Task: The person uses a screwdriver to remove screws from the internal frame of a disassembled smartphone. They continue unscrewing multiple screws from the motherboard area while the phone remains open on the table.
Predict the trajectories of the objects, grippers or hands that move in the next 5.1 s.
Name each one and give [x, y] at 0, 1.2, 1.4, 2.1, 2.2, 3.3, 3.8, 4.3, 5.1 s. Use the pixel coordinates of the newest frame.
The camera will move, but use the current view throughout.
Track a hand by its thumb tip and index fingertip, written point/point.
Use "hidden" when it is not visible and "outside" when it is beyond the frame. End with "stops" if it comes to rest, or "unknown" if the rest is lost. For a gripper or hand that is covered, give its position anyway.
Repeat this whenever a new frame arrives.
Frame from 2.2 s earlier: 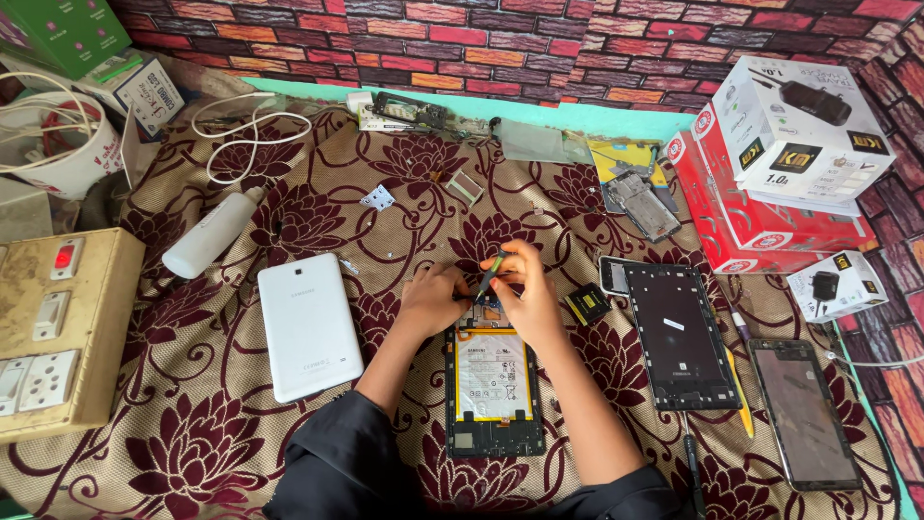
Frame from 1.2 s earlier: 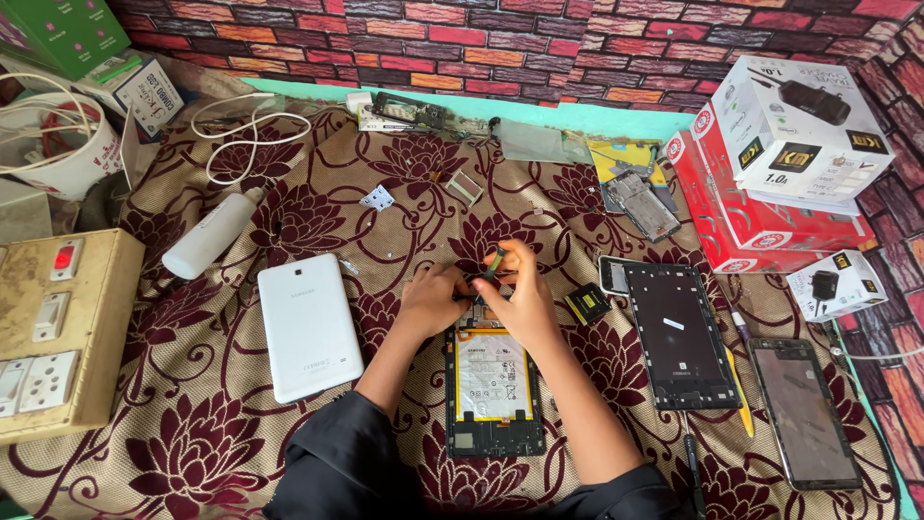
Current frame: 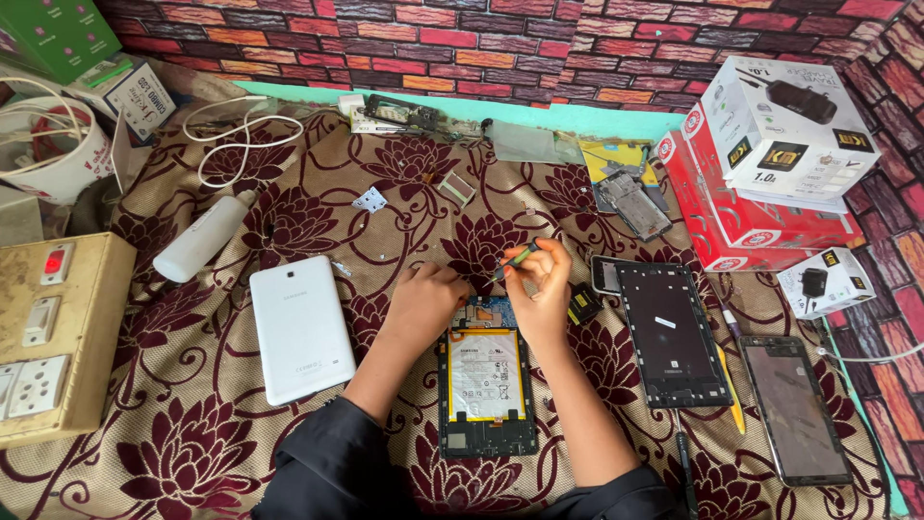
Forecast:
small green and black screwdriver: [510, 264] [513, 260] [512, 259] [490, 272] [488, 274] [485, 279] [481, 275] [482, 273] [488, 271]
left hand: [456, 300]/[461, 296] [465, 317]/[451, 295] [458, 310]/[452, 288] [439, 318]/[447, 306] [434, 323]/[445, 312] [441, 328]/[454, 315] stops
right hand: [510, 269]/[537, 240] [506, 268]/[540, 238] [505, 267]/[538, 238] [486, 280]/[508, 247] [484, 282]/[506, 249] [483, 287]/[502, 255] [478, 280]/[496, 252] [480, 280]/[494, 249] [483, 277]/[505, 241]

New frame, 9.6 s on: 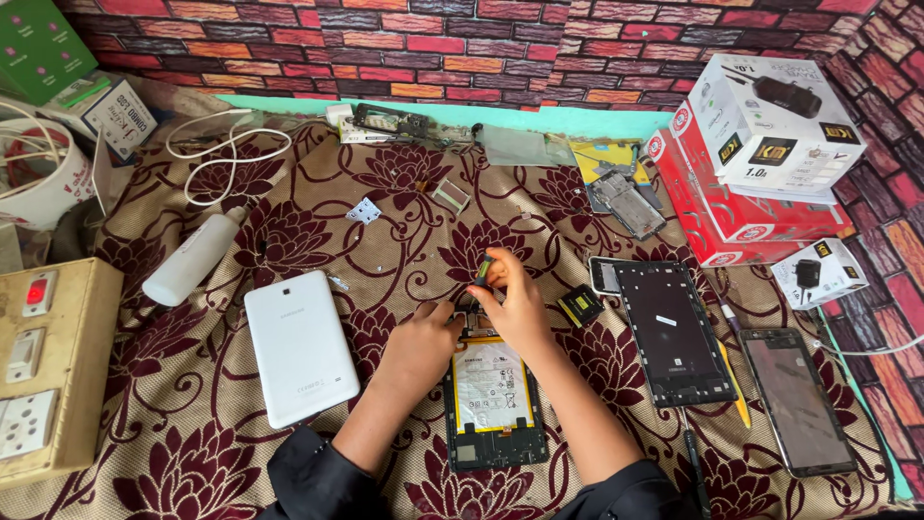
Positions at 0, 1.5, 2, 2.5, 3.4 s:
small green and black screwdriver: [479, 277] [455, 305] [450, 301] [459, 302] [448, 299]
right hand: [471, 290]/[491, 250] [472, 315]/[475, 310] [472, 312]/[471, 298] stops

